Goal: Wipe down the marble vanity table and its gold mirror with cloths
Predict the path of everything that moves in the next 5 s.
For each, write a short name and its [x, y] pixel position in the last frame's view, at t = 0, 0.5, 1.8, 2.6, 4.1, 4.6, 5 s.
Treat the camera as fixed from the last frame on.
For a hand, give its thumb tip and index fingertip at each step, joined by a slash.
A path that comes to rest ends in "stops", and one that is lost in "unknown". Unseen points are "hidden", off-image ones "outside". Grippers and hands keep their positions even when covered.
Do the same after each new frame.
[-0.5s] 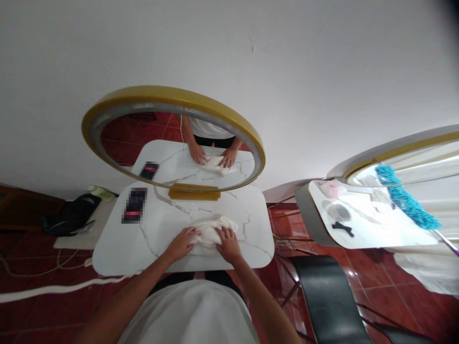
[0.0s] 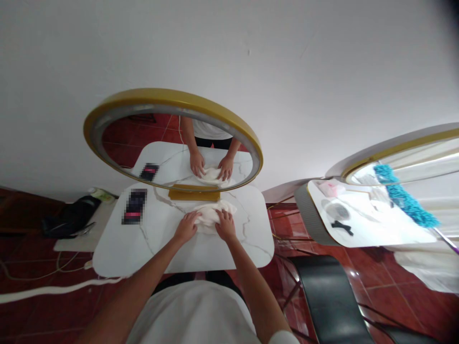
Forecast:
white cloth: [209, 216] [208, 248] [209, 252] [211, 220] [244, 195] [241, 229] [241, 231]
left hand: [194, 226]/[202, 215] [189, 262]/[199, 247] [189, 265]/[200, 253] [195, 230]/[203, 220] [231, 201]/[238, 192] [225, 238]/[234, 227] [224, 235]/[234, 228]
right hand: [218, 225]/[218, 210] [219, 262]/[217, 242] [219, 266]/[217, 245] [218, 230]/[218, 215] [249, 202]/[248, 191] [252, 239]/[250, 223] [251, 243]/[250, 226]

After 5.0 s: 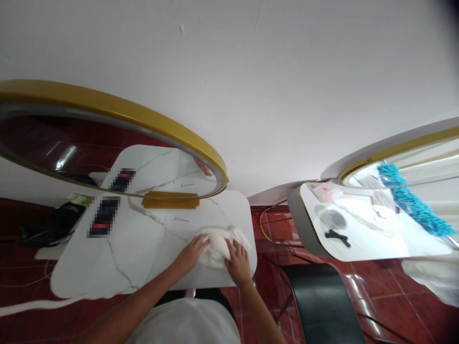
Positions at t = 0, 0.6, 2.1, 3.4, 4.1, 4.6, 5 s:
white cloth: [218, 245] [221, 205] [219, 204] [219, 205] [214, 263] [218, 210] [218, 213]
left hand: [198, 249]/[210, 241] [215, 214]/[215, 208] [212, 210]/[215, 203] [206, 211]/[213, 200] [189, 271]/[205, 256] [206, 216]/[212, 205] [201, 221]/[211, 208]
right hand: [229, 258]/[227, 239] [228, 214]/[229, 201] [225, 212]/[228, 199] [224, 214]/[228, 202] [225, 276]/[226, 255] [225, 218]/[229, 205] [225, 221]/[228, 207]

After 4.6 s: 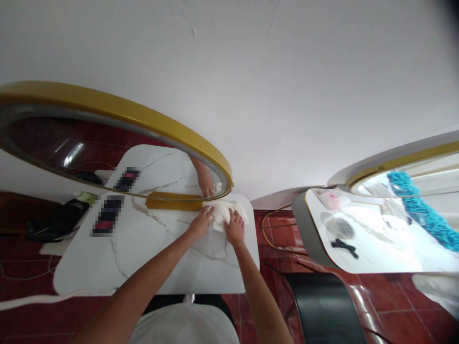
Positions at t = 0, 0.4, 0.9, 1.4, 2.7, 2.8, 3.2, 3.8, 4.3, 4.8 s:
white cloth: [222, 214] [222, 217] [214, 259] [223, 207] [223, 212] [224, 207] [220, 239] [236, 276] [237, 230] [234, 213]
left hand: [209, 219]/[215, 208] [204, 224]/[214, 211] [188, 264]/[203, 253] [210, 213]/[217, 202] [208, 221]/[215, 207] [211, 216]/[215, 202] [201, 249]/[210, 233] [214, 282]/[226, 265] [220, 241]/[228, 226] [219, 224]/[226, 210]
right hand: [228, 223]/[232, 209] [228, 225]/[232, 211] [223, 272]/[225, 252] [228, 213]/[233, 202] [228, 221]/[231, 214] [228, 218]/[232, 212] [229, 248]/[230, 234] [245, 288]/[247, 268] [246, 239]/[246, 225] [243, 221]/[245, 208]

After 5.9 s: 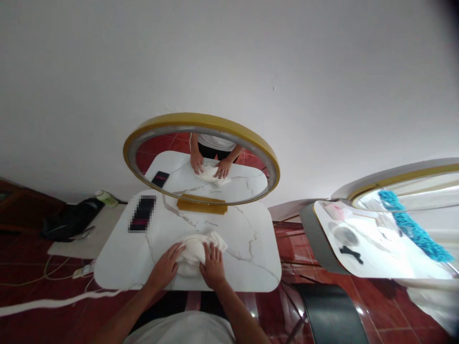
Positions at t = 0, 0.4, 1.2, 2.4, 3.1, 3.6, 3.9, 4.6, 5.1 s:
white cloth: [196, 248] [183, 248] [173, 223] [185, 234] [189, 271] [199, 242] [202, 226] [207, 268] [213, 227]
left hand: [174, 264]/[186, 248] [162, 260]/[173, 244] [154, 228]/[165, 217] [167, 239]/[177, 228] [168, 284]/[178, 265] [183, 252]/[189, 239] [189, 236]/[195, 223] [190, 281]/[198, 264] [197, 236]/[205, 223]
right hand: [203, 265]/[206, 245] [190, 260]/[193, 240] [178, 234]/[184, 218] [192, 246]/[195, 228] [197, 291]/[199, 262] [206, 257]/[207, 238] [211, 238]/[212, 222] [218, 288]/[218, 262] [221, 238]/[222, 222]

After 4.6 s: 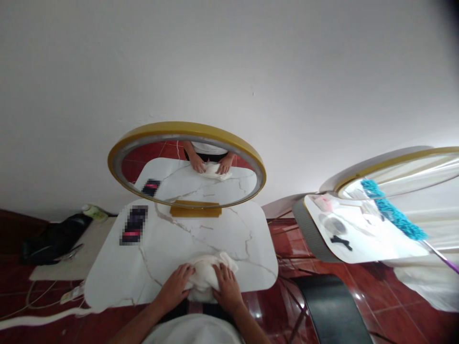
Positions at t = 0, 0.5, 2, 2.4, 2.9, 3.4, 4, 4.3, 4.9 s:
white cloth: [205, 273] [208, 231] [177, 267] [177, 235] [175, 253] [181, 265] [190, 239] [193, 274] [200, 233]
left hand: [188, 289]/[195, 270] [193, 241]/[200, 228] [159, 279]/[166, 263] [162, 244]/[168, 231] [158, 266]/[165, 250] [161, 280]/[170, 262] [174, 252]/[181, 237] [173, 289]/[181, 268] [184, 246]/[189, 231]
right hand: [217, 292]/[215, 265] [217, 241]/[217, 225] [184, 282]/[187, 256] [184, 244]/[187, 227] [182, 267]/[185, 246] [189, 281]/[190, 256] [198, 251]/[199, 234] [200, 290]/[201, 264] [208, 246]/[208, 229]

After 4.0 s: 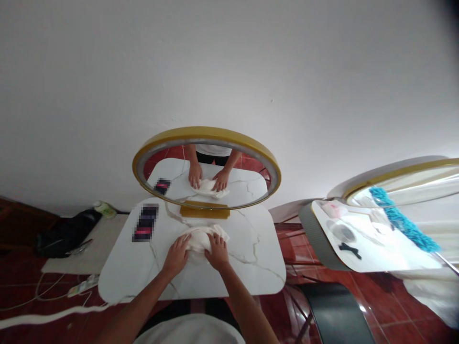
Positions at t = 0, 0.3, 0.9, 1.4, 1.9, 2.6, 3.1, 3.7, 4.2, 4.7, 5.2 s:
white cloth: [200, 239] [202, 274] [209, 234] [212, 256] [216, 259] [221, 241] [247, 269] [253, 244] [254, 215] [262, 220] [269, 260]
left hand: [185, 251]/[191, 236] [183, 288]/[191, 268] [194, 246]/[199, 231] [195, 267]/[202, 249] [198, 271]/[206, 253] [205, 253]/[212, 236] [227, 279]/[236, 260] [237, 251]/[243, 237] [241, 221]/[244, 209] [250, 227]/[253, 215] [255, 271]/[258, 254]
right hand: [208, 251]/[209, 234] [210, 291]/[211, 264] [217, 247]/[218, 230] [221, 269]/[221, 248] [226, 272]/[226, 251] [230, 252]/[231, 235] [256, 284]/[256, 263] [260, 254]/[261, 238] [258, 223]/[260, 211] [267, 227]/[268, 215] [277, 273]/[277, 256]

